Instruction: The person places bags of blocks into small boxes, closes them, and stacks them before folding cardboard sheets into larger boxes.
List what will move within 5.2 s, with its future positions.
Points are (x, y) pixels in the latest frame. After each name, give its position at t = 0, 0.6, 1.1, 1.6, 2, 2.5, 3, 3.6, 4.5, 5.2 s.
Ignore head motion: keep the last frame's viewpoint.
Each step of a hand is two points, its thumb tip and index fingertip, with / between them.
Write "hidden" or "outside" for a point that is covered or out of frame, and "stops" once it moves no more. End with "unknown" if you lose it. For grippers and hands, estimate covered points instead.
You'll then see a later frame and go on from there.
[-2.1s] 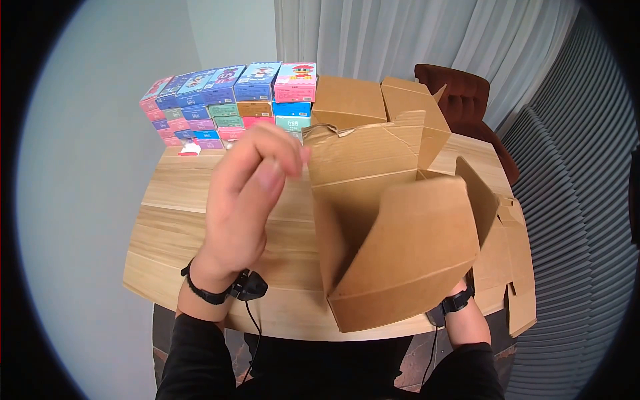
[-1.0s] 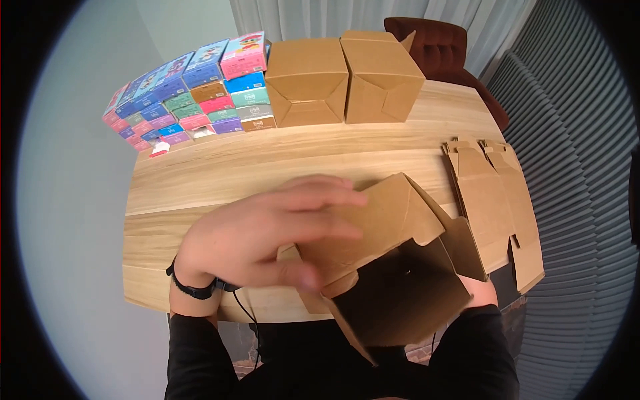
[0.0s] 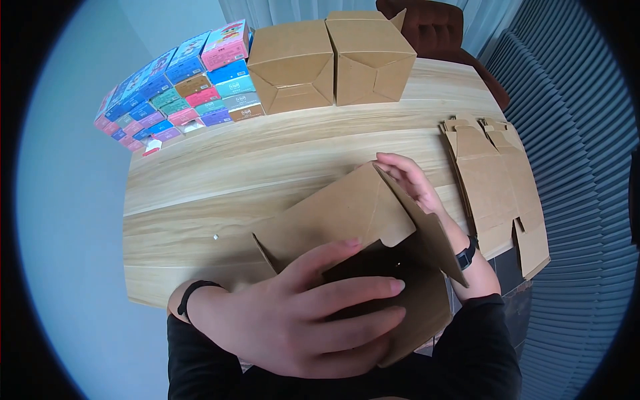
brown cardboard box: (360, 250) (352, 251) (346, 243) (348, 243) (345, 244) (344, 250) (346, 253) (356, 254) (325, 232) (313, 231)
left hand: (361, 349)/(359, 339) (350, 355)/(358, 317) (360, 340)/(379, 289) (353, 293)/(369, 250) (349, 330)/(376, 293) (346, 334)/(365, 290) (293, 320)/(310, 275) (299, 304)/(344, 255) (269, 213)/(282, 207) (292, 263)/(307, 244)
right hand: (417, 205)/(377, 156) (425, 225)/(382, 145) (419, 214)/(381, 149) (407, 194)/(372, 165) (394, 184)/(363, 168) (397, 182)/(363, 168) (407, 192)/(366, 163) (425, 208)/(376, 156) (380, 193)/(373, 152) (375, 198)/(361, 167)

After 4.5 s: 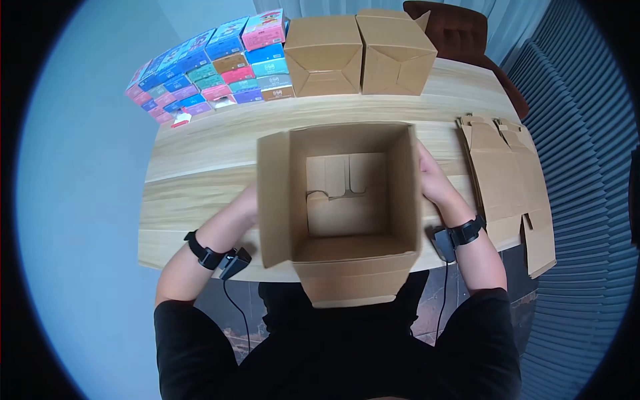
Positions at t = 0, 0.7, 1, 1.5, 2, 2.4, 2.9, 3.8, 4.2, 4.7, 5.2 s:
brown cardboard box: (345, 200) (332, 197) (324, 199) (321, 200) (318, 179) (332, 187) (364, 199) (404, 188) (481, 158) (534, 87) (484, 57)
left hand: (295, 177)/(307, 174) (313, 219)/(327, 208) (291, 220)/(318, 210) (336, 232)/(328, 218) (314, 223)/(313, 209) (315, 196)/(305, 195) (306, 137)/(332, 142) (293, 126)/(308, 134) (297, 127)/(288, 150) (300, 130)/(289, 153) (302, 132)/(291, 154)
right hand: (398, 170)/(393, 132) (392, 174)/(382, 145) (388, 181)/(378, 148) (388, 182)/(379, 148) (388, 179)/(378, 152) (399, 175)/(380, 154) (428, 140)/(394, 151) (457, 133)/(429, 127) (568, 139)/(545, 121) (588, 80)/(573, 75) (528, 51)/(518, 49)

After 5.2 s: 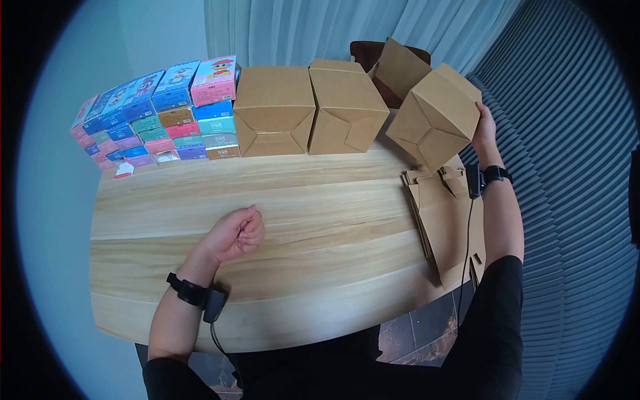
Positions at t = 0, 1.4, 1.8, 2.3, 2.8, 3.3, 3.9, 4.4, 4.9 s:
brown cardboard box: (435, 115) (406, 123) (398, 116) (403, 118) stops
brown cardboard box: (447, 222) (447, 222) (447, 222) (447, 222) (447, 222) (453, 227) (472, 222) (482, 209) (381, 245)
right hand: (479, 103)/(468, 101) (431, 109)/(439, 104) (426, 104)/(426, 100) (443, 104)/(440, 104) (462, 239)/(469, 208) (476, 259)/(484, 232) (514, 237)/(515, 222) (553, 224)/(551, 198) (455, 200)/(441, 205)

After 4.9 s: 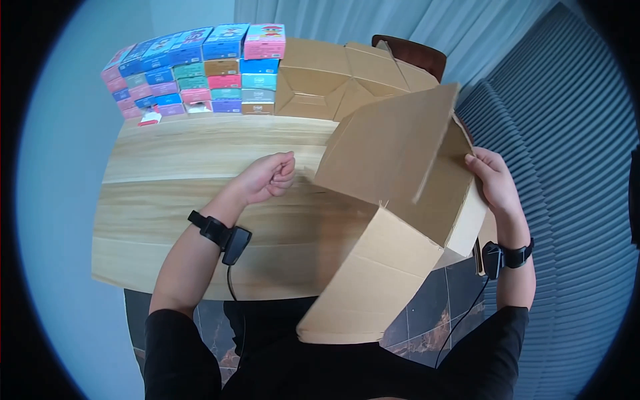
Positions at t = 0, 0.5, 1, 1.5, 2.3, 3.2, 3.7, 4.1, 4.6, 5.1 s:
brown cardboard box: (400, 200) (383, 160) (349, 159) (362, 169) (375, 176) (335, 181) (338, 177) (343, 178) stops
left hand: (291, 152)/(280, 172) (289, 149)/(300, 162) (285, 156)/(301, 162) (273, 162)/(300, 168) (337, 173)/(338, 150) (298, 137)/(298, 107) (309, 137)/(313, 86) (292, 201)/(306, 181) (301, 207)/(311, 175) (313, 201)/(330, 163)
right hand: (468, 156)/(456, 161) (418, 168)/(407, 167) (402, 174)/(391, 170) (386, 163)/(375, 154) (381, 158)/(370, 145) (408, 153)/(387, 137) (406, 194)/(413, 136) (403, 193)/(411, 137) (405, 193)/(407, 140) (418, 200)/(415, 137)

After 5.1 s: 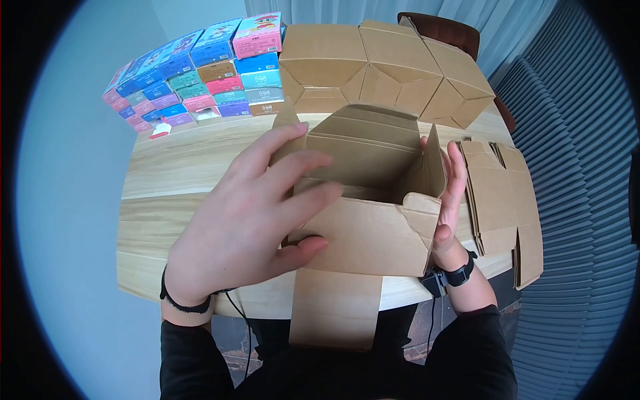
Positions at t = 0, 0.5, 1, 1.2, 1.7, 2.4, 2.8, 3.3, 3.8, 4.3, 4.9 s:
brown cardboard box: (360, 200) (360, 200) (357, 204) (359, 203) (358, 204) (357, 210) (356, 212) (350, 217) (349, 220) (343, 232) (343, 230)
left hand: (308, 242)/(324, 197) (314, 237)/(337, 208) (326, 224)/(363, 166) (331, 224)/(362, 163) (326, 202)/(349, 140) (332, 218)/(359, 190) (332, 209)/(348, 184) (328, 214)/(331, 204) (326, 214)/(334, 195) (328, 232)/(342, 204) (328, 241)/(333, 232)
right hand: (447, 240)/(451, 140) (448, 232)/(434, 159) (435, 218)/(408, 166) (433, 211)/(413, 150) (428, 202)/(400, 172) (431, 209)/(425, 163) (436, 214)/(414, 148) (429, 220)/(408, 152) (425, 222)/(404, 158) (415, 233)/(395, 167) (417, 228)/(396, 160)

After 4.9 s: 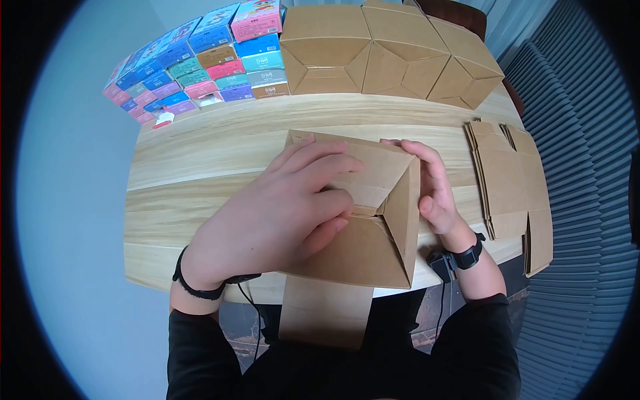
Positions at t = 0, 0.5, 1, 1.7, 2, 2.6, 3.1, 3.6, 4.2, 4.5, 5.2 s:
brown cardboard box: (348, 210) (344, 210) (348, 210) (356, 217) (347, 221) (335, 228) (335, 259) (301, 284) (284, 236) (289, 218) (359, 183)
left hand: (332, 222)/(337, 212) (278, 234)/(314, 201) (253, 226)/(299, 158) (293, 189)/(306, 177) (288, 229)/(299, 215) (308, 360)/(291, 339) (252, 325)/(248, 309) (235, 308)/(238, 282) (220, 274)/(223, 248) (218, 261)/(231, 234) (228, 247)/(237, 218)
right hand: (426, 208)/(403, 137) (416, 197)/(399, 130) (406, 196)/(387, 146) (408, 198)/(392, 164) (416, 228)/(392, 191) (397, 239)/(367, 202) (418, 219)/(369, 200) (431, 156)/(391, 133) (419, 227)/(372, 199) (388, 238)/(365, 208) (436, 217)/(421, 198)

